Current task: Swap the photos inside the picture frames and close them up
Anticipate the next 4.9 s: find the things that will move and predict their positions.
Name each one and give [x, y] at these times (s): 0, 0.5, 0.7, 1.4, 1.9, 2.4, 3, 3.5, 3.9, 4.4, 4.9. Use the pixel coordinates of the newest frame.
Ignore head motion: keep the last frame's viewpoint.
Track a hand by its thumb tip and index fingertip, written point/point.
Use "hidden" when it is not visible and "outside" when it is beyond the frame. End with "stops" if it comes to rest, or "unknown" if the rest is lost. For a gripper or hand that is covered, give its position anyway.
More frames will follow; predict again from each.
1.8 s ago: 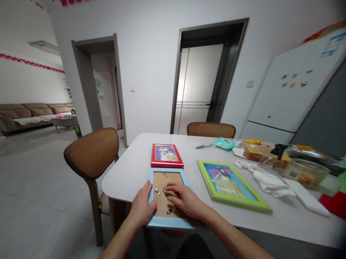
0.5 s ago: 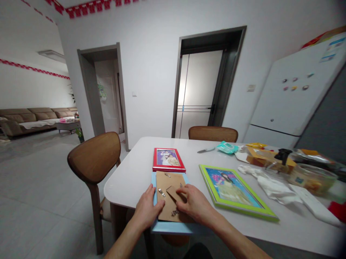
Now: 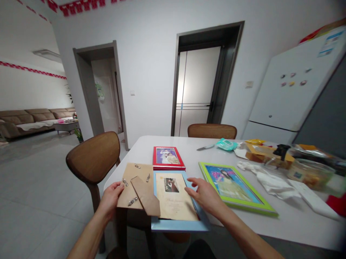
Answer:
brown backing board with stand: [137, 187] [133, 190] [131, 192] [127, 191] [127, 191] [127, 191] [127, 191] [127, 191] [127, 191] [132, 190] [143, 188]
pink wedding photo with cream back: [175, 195] [178, 195] [179, 192] [151, 188] [150, 194] [150, 191] [172, 187] [181, 194] stops
left hand: [127, 185]/[128, 185] [121, 189]/[119, 183] [141, 191]/[139, 181] [140, 194]/[137, 182] [135, 205]/[132, 196] [150, 212]/[158, 196] [158, 192]/[160, 187] [175, 225]/[171, 202] [177, 235]/[175, 209] [129, 213]/[130, 192] [138, 211]/[141, 193]
right hand: [186, 187]/[187, 180] [196, 193]/[194, 181] [197, 188]/[196, 177] [200, 191]/[199, 181] [199, 194]/[197, 187] [163, 194]/[159, 186] [186, 181]/[183, 174] [189, 183]/[183, 177] [188, 185]/[190, 184] [153, 198]/[153, 191] [155, 204]/[150, 194]

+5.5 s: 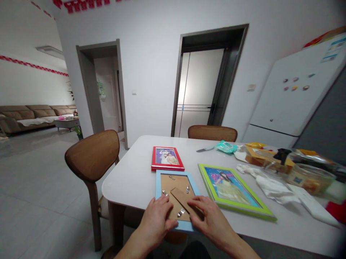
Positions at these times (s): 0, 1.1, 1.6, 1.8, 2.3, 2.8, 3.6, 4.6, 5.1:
light blue picture frame: [178, 197] [173, 197] [174, 197] [174, 198] [174, 200] [173, 198] [173, 200] [175, 202] [173, 203]
brown backing board with stand: [178, 196] [172, 196] [174, 195] [174, 196] [172, 199] [172, 197] [171, 198] [176, 201] [171, 202]
left hand: [177, 224]/[176, 212] [167, 234]/[165, 220] [167, 234]/[165, 220] [167, 233]/[165, 219] [166, 235]/[164, 221] [167, 236]/[164, 221] [168, 239]/[167, 217] [181, 245]/[184, 223] [180, 244]/[183, 220]
right hand: [192, 212]/[187, 203] [177, 235]/[171, 220] [186, 189]/[183, 191] [189, 192]/[187, 196] [184, 192]/[178, 189] [164, 201]/[162, 202] [167, 175]/[169, 178] [172, 178]/[171, 181] [165, 175]/[168, 173]

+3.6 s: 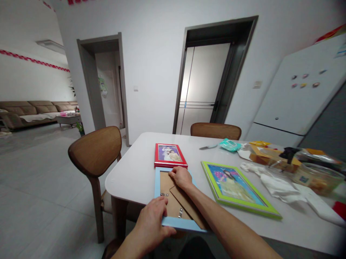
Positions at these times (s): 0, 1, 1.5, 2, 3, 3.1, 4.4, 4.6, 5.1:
light blue picture frame: [177, 196] [181, 200] [178, 200] [190, 187] [239, 181] stops
brown backing board with stand: [177, 195] [178, 197] [176, 198] [187, 185] hidden hidden [180, 176] [178, 191] [173, 193]
wide red picture frame: [170, 154] [170, 154] [170, 154] [170, 154] [170, 154] [170, 154] [176, 177] [178, 193] [174, 196]
left hand: [173, 235]/[171, 213] [186, 241]/[188, 219] [185, 241]/[188, 217] [190, 220]/[190, 212] [225, 198]/[223, 188] [215, 197]/[211, 183] [175, 171]/[172, 161] [166, 189]/[163, 174] [153, 197]/[153, 179]
right hand: [171, 172]/[172, 175] [176, 176]/[175, 178] [169, 172]/[171, 171] [206, 172]/[202, 171] [255, 179]/[248, 177] [250, 175]/[244, 172] [186, 206]/[177, 185] [170, 224]/[159, 201] [161, 223]/[156, 207]

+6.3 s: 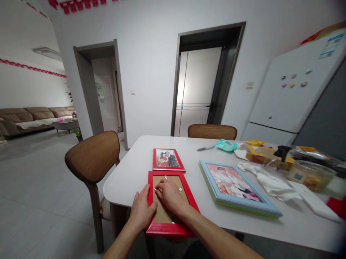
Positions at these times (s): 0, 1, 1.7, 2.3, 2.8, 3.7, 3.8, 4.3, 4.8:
brown backing board with stand: [170, 199] [170, 200] [173, 199] [132, 186] [130, 193] [127, 192] stops
wide red picture frame: [171, 200] [172, 201] [173, 202] [174, 202] [177, 203] [180, 196] [179, 198] [181, 200] [181, 201]
purple wedding photo with cream back: [170, 156] [170, 156] [170, 156] [170, 156] [177, 201] [167, 179] [157, 188] [154, 197] [154, 198]
left hand: [155, 202]/[151, 185] [154, 202]/[151, 185] [157, 201]/[152, 186] [126, 183]/[125, 188] [125, 186]/[122, 176] [171, 183]/[165, 164] [154, 182]/[149, 165] [135, 201]/[136, 186] [149, 228]/[155, 202]
right hand: [157, 190]/[157, 193] [177, 222]/[170, 216] [178, 204]/[171, 192] [187, 191]/[186, 182] [193, 195]/[190, 181] [191, 184]/[193, 170] [194, 188]/[192, 176] [195, 192]/[194, 188] [192, 196]/[189, 187]

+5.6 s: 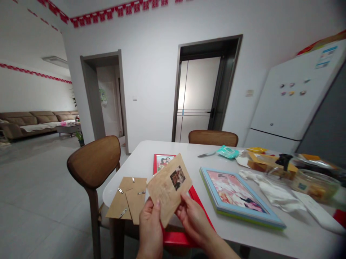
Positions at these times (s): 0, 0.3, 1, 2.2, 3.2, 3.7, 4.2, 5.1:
brown backing board with stand: [128, 197] [128, 197] [128, 197] [141, 194] [173, 204] [170, 203] stops
wide red picture frame: [181, 209] [181, 209] [181, 209] [181, 209] [173, 205] stops
purple wedding photo with cream back: [169, 189] [187, 202] [180, 204] [180, 204] hidden hidden hidden hidden
left hand: [159, 197]/[161, 189] [164, 206]/[158, 193] [178, 241]/[174, 215] [134, 214]/[136, 197] [176, 239]/[172, 214] [169, 248]/[168, 222] [167, 249]/[167, 226] [167, 248]/[166, 225]
right hand: [180, 190]/[173, 188] [195, 192]/[189, 184] [188, 192]/[188, 194] [154, 212]/[149, 196] [191, 226]/[184, 213] [176, 240]/[170, 229] [181, 239]/[172, 225] [170, 201]/[164, 201]

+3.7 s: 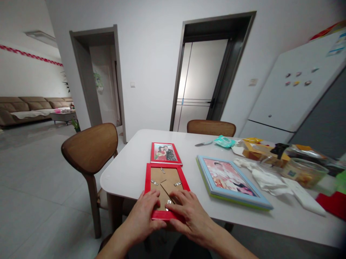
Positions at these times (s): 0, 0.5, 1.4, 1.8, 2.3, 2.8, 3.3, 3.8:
wide red picture frame: [168, 189] [168, 189] [168, 190] [167, 191] [168, 190] [169, 193] [176, 170] [231, 169]
purple wedding photo with cream back: hidden hidden hidden hidden hidden hidden [179, 169] [230, 167]
left hand: [163, 227]/[163, 205] [162, 228]/[162, 208] [162, 227]/[161, 207] [161, 228]/[160, 214] [162, 228]/[161, 204] [170, 237]/[171, 207] [178, 189]/[173, 180] [216, 180]/[206, 168]
right hand: [171, 220]/[165, 211] [175, 219]/[168, 208] [166, 186]/[160, 186] [160, 187]/[153, 185] [163, 170]/[164, 172] [170, 163]/[169, 167] [182, 185]/[172, 185] [245, 169]/[242, 172]

